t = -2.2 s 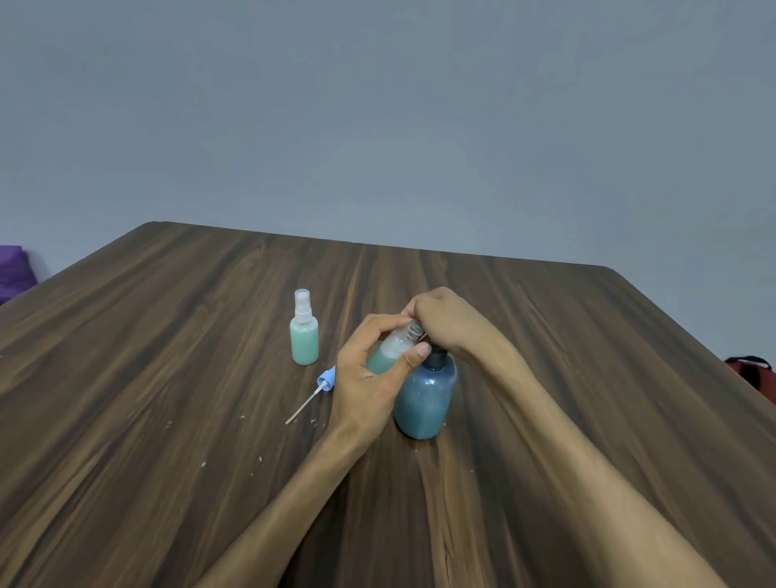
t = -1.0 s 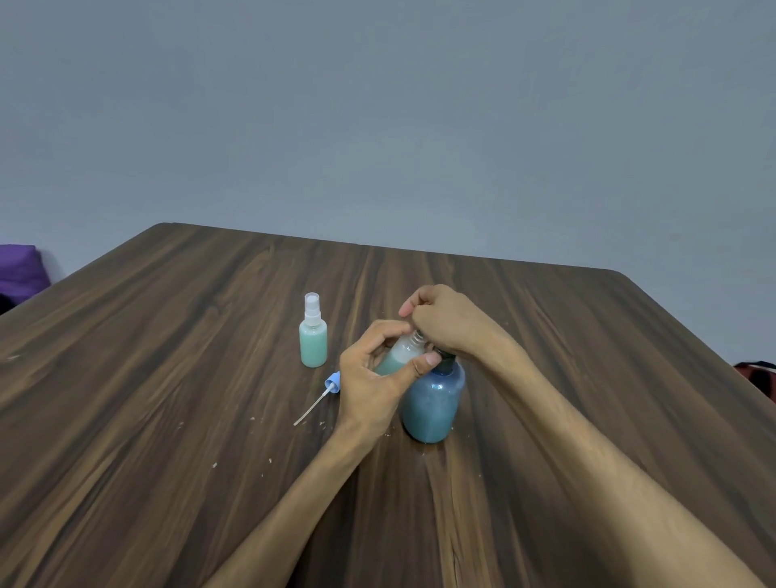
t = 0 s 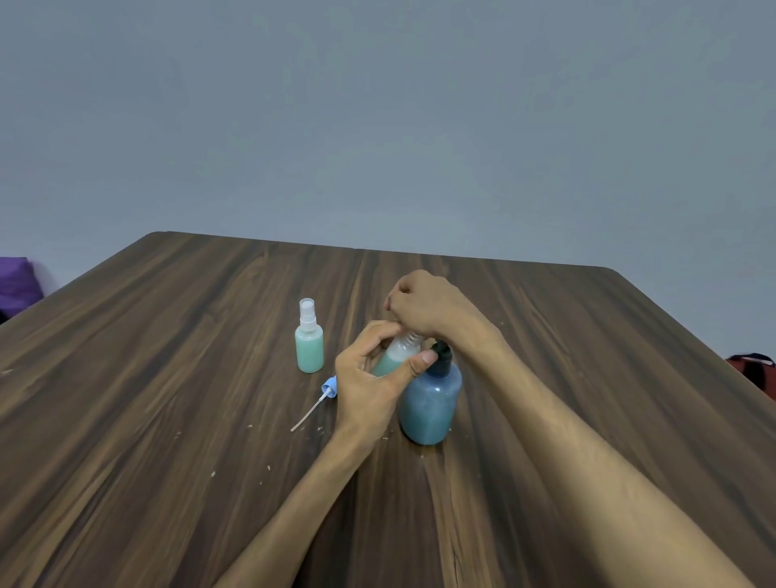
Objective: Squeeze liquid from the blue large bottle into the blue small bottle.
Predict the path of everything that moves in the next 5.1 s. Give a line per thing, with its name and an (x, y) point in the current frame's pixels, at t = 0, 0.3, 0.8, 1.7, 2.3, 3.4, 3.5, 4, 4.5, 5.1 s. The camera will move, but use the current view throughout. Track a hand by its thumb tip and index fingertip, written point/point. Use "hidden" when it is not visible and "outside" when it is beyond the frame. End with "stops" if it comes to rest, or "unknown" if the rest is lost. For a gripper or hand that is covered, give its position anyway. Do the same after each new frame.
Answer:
right hand: (400, 298)/(389, 312) (384, 273)/(399, 308) (379, 269)/(394, 314) (371, 272)/(394, 328) (373, 274)/(389, 326) (377, 267)/(390, 316) (380, 260)/(388, 309) (374, 266)/(392, 317) (373, 263)/(393, 315) (374, 262)/(394, 309)

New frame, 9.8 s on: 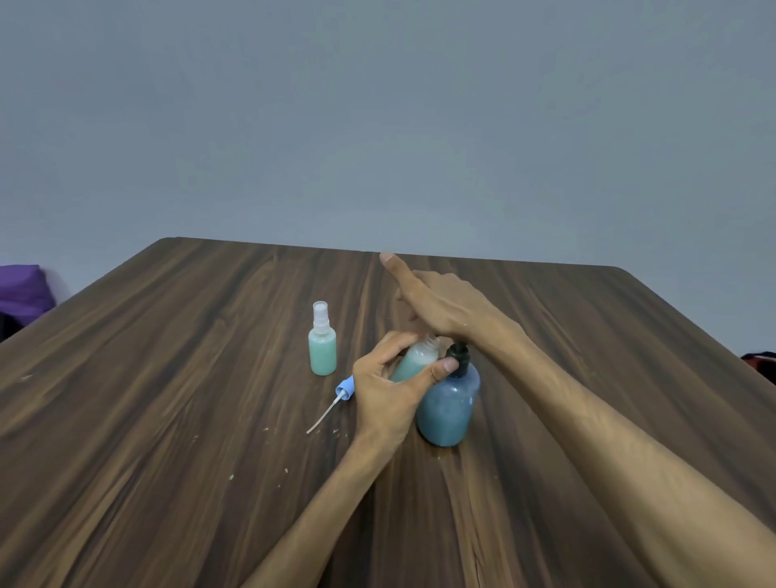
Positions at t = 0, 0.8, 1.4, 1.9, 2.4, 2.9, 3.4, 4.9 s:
left hand: (449, 356)/(433, 340) (448, 359)/(428, 333) (418, 361)/(429, 334) (428, 368)/(437, 335) (426, 363)/(432, 336) stops
right hand: (387, 252)/(399, 308) (422, 228)/(396, 281) (433, 260)/(415, 292) (415, 302)/(409, 338) (417, 292)/(414, 333) (415, 291)/(416, 333) (414, 298)/(416, 336) (412, 288)/(420, 326)

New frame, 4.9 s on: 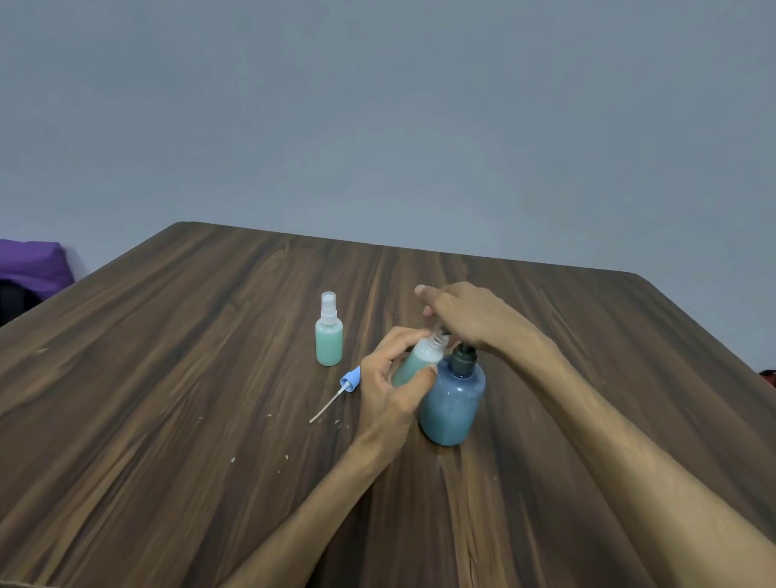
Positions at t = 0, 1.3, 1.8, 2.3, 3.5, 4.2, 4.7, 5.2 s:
small clear bottle of green liquid: (420, 361) (417, 361) (418, 358) (416, 358) (419, 359) (421, 358) (412, 355) (398, 355)
left hand: (430, 359)/(439, 339) (429, 358)/(436, 339) (425, 358)/(431, 332) (423, 355)/(427, 328) (428, 357)/(432, 331) (427, 360)/(431, 332) (419, 355)/(426, 327) (404, 355)/(411, 329)
right hand: (421, 284)/(428, 322) (419, 281)/(427, 321) (427, 277)/(427, 317) (436, 271)/(422, 307) (439, 315)/(425, 335) (435, 284)/(424, 315) (481, 280)/(461, 287) (423, 398)/(411, 407)

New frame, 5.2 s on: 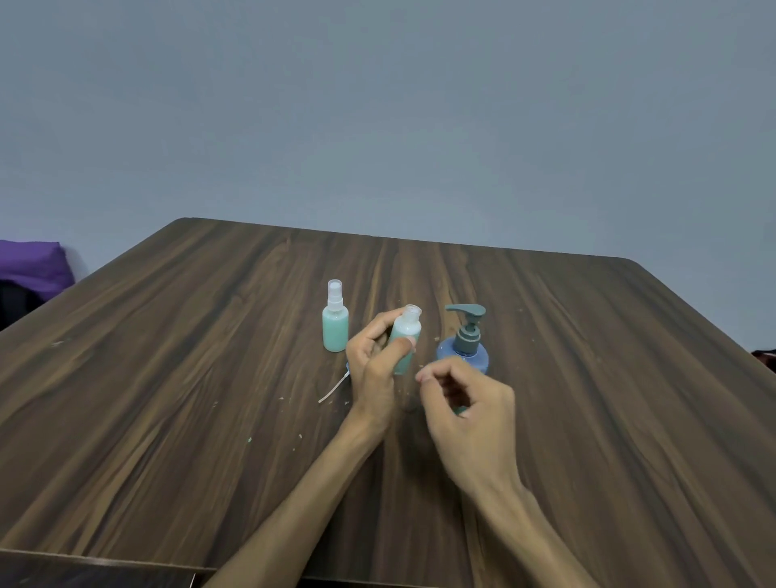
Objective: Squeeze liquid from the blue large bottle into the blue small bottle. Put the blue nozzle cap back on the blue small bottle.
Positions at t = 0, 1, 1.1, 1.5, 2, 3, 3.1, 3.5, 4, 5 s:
small clear bottle of green liquid: (405, 337) (334, 349) (330, 348) (328, 345) (336, 347) (352, 337) stops
blue nozzle cap with tube: (346, 372) (357, 356) (361, 339) (364, 248) (347, 292) (367, 301) stops
left hand: (411, 336)/(417, 313) (339, 351)/(349, 330) (332, 348)/(344, 326) (334, 343)/(341, 323) (339, 344)/(351, 325) (357, 336)/(369, 316) (357, 338)/(370, 316) (358, 340)/(369, 317) (359, 332)/(370, 322) (362, 333)/(370, 317)
right hand: (431, 376)/(420, 384) (348, 354)/(365, 352) (354, 342)/(362, 332) (364, 259)/(374, 228) (347, 302)/(351, 273) (364, 308)/(369, 286) (368, 310)/(369, 286) (361, 315)/(367, 287) (346, 316)/(369, 307) (354, 309)/(372, 301)

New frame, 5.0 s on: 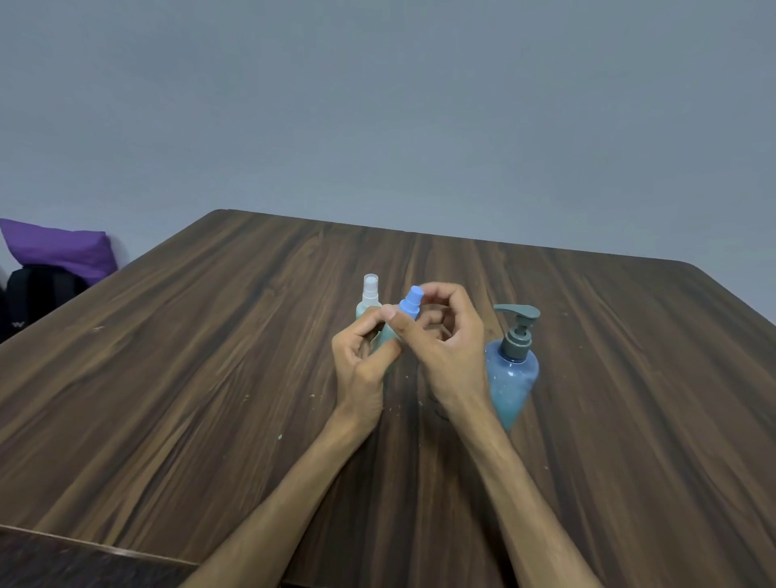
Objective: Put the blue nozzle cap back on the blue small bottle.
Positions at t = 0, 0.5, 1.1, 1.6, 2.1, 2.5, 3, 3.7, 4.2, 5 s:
small clear bottle of green liquid: (388, 336) (388, 335) (398, 340) (396, 339) (392, 345) (432, 363) (439, 380) (439, 383) stops
blue nozzle cap with tube: (411, 302) (412, 304) (418, 300) (415, 302) (412, 308) (436, 332) (442, 349) stops
large blue pump bottle: (510, 379) (510, 379) (510, 379) (510, 379) (510, 379) (510, 379) (490, 376) stops
small spray bottle with white cap: (369, 304) (369, 304) (369, 304) (369, 304) (369, 304) (369, 304) (369, 304) (369, 304) (369, 304) (428, 398)
left hand: (400, 330)/(409, 314) (403, 335)/(412, 318) (403, 331)/(416, 313) (409, 335)/(415, 308) (416, 335)/(416, 318) (454, 359)/(443, 344) (463, 383)/(451, 353) (464, 396)/(448, 342) (386, 327)/(351, 299) (413, 393)/(404, 362)
right hand: (394, 305)/(412, 297) (397, 313)/(413, 309) (402, 304)/(412, 306) (402, 307)/(419, 314) (403, 308)/(414, 296) (478, 341)/(553, 307) (464, 391)/(500, 330) (468, 407)/(496, 335) (463, 407)/(489, 342) (460, 409)/(487, 350)

